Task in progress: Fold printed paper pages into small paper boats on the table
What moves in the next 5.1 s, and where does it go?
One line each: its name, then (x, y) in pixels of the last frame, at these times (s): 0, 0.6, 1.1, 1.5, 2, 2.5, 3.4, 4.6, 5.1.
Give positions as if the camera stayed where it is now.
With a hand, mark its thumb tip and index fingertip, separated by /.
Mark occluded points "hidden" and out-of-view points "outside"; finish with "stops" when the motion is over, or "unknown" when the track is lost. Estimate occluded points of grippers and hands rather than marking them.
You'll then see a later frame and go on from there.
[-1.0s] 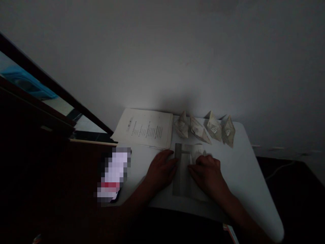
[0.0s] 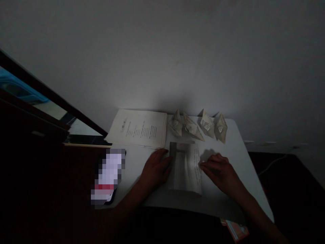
left hand: (170, 166)/(172, 158) (170, 166)/(172, 158) (170, 166)/(172, 158) (170, 166)/(172, 158) (170, 166)/(172, 158) (170, 166)/(172, 158) (199, 179)/(201, 172) (199, 181)/(201, 168) (198, 181)/(195, 164)
right hand: (202, 168)/(201, 168) (201, 167)/(200, 167) (201, 170)/(200, 167) (202, 175)/(200, 166) (204, 183)/(200, 167) (206, 195)/(200, 165) (206, 195)/(201, 165) (201, 171)/(200, 144) (197, 156)/(199, 144)

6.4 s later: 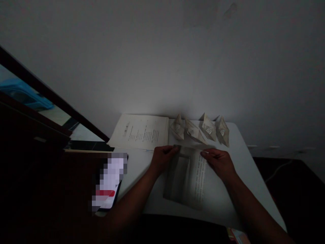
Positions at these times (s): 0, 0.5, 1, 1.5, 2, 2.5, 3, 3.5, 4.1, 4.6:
printed paper page with grey picture: (187, 176) (187, 174) (194, 154) (192, 169) (189, 173) (193, 173) (192, 176) stops
left hand: (179, 149)/(179, 153) (174, 145)/(175, 146) (178, 152)/(176, 148) (177, 179)/(181, 172) (177, 200)/(182, 182) (198, 184)/(202, 172) (199, 181)/(201, 165) (200, 182)/(201, 165) (200, 181)/(201, 165) (197, 179)/(201, 166)
right hand: (202, 154)/(201, 154) (199, 161)/(198, 159) (209, 155)/(210, 154) (213, 176)/(207, 174) (210, 182)/(202, 180) (207, 175)/(202, 169) (205, 168)/(201, 160) (201, 150)/(202, 151) (211, 192)/(209, 173) (213, 204)/(205, 193)

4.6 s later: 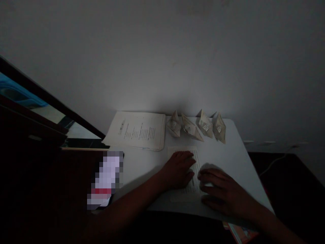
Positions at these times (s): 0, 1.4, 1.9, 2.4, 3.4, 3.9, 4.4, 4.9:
printed paper page with grey picture: (186, 174) (186, 158) (186, 166) (189, 165) (184, 166) stops
left hand: (193, 176)/(196, 163) (181, 141)/(189, 150) (180, 161)/(181, 152) (181, 161)/(177, 152) (179, 149)/(175, 158) (178, 149)/(173, 158) (176, 148)/(174, 157) (175, 147)/(174, 157)
right hand: (207, 200)/(201, 190) (197, 159)/(200, 167) (197, 159)/(198, 162) (196, 157)/(195, 152) (191, 152)/(191, 153) (190, 153)/(193, 157) (193, 152)/(193, 156) (195, 151)/(195, 156)

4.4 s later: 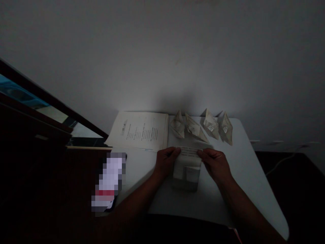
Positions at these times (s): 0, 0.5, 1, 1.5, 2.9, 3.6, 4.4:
printed paper page with grey picture: (187, 169) (187, 170) (187, 171) (185, 172) (183, 169) (184, 167) (183, 162)
left hand: (180, 150)/(178, 159) (179, 149)/(178, 159) (180, 150)/(175, 161) (179, 150)/(177, 160) (177, 148)/(177, 155) (177, 147)/(176, 155) (174, 145)/(175, 152)
right hand: (197, 154)/(198, 158) (200, 153)/(199, 158) (199, 153)/(200, 157) (202, 153)/(201, 159) (194, 157)/(199, 167) (193, 157)/(201, 166) (193, 157)/(198, 166)

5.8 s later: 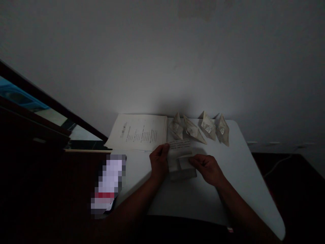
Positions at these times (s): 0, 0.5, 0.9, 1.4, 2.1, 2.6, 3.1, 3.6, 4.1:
printed paper page with grey picture: (181, 160) (179, 158) (177, 156) (179, 155) (186, 153) (186, 160) (191, 171) stops
left hand: (168, 145)/(170, 151) (165, 144)/(167, 150) (163, 143)/(165, 150) (163, 144)/(164, 152) (165, 147)/(164, 152) (167, 150)/(167, 150) (177, 155)/(177, 151) (175, 154)/(177, 153) (181, 159)/(182, 158)
right hand: (191, 160)/(193, 168) (190, 162)/(195, 171) (190, 163)/(189, 171) (192, 161)/(193, 167) (201, 155)/(200, 158) (203, 155)/(204, 161) (204, 155)/(207, 162) (203, 154)/(205, 162) (192, 157)/(192, 150)

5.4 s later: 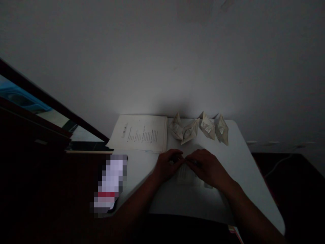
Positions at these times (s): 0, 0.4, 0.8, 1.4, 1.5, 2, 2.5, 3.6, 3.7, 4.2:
printed paper page with grey picture: (192, 172) (194, 179) (205, 171) (203, 181) (202, 181) (199, 170) (197, 158) (195, 157) (196, 157) (199, 158)
left hand: (184, 161)/(183, 156) (186, 164)/(185, 162) (184, 166)/(184, 160) (186, 171)/(188, 162) (185, 171)/(189, 164) (182, 164)/(184, 162) (181, 160)/(180, 161) (179, 161)/(179, 162) (179, 161)/(179, 162) (193, 174)/(194, 168)
right hand: (188, 163)/(186, 162) (190, 161)/(188, 162) (205, 153)/(205, 152) (192, 160)/(188, 160) (191, 160)/(187, 161) (204, 157)/(199, 152) (199, 187)/(195, 174) (197, 164)/(204, 173) (198, 163)/(204, 171) (199, 159)/(203, 167)

